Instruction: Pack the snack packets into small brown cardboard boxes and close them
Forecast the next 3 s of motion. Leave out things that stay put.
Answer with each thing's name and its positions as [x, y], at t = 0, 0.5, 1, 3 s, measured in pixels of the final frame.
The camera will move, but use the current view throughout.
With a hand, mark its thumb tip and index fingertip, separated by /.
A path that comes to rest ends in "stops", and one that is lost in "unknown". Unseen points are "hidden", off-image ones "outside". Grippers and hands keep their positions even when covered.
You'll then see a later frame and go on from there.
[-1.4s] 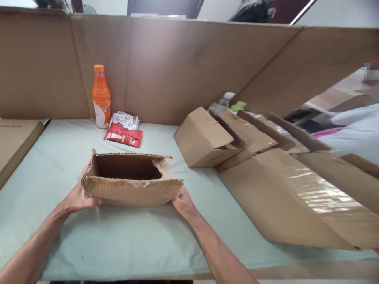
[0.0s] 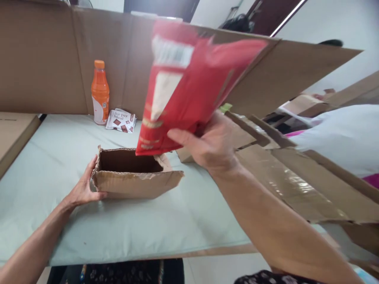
small open brown cardboard box: [134, 175] [136, 174] [132, 175] [142, 184]
red snack packet: [185, 87] [129, 154] [114, 183] [132, 176]
white Super Meal snack packet: [121, 121] [121, 121] [121, 121] [154, 158]
left hand: [108, 195]/[98, 155] [109, 196]/[100, 156] [107, 198]/[98, 155] [113, 187]/[118, 187]
right hand: [170, 128]/[176, 122] [153, 164]/[153, 166] [134, 181]/[132, 190] [171, 159]/[178, 171]

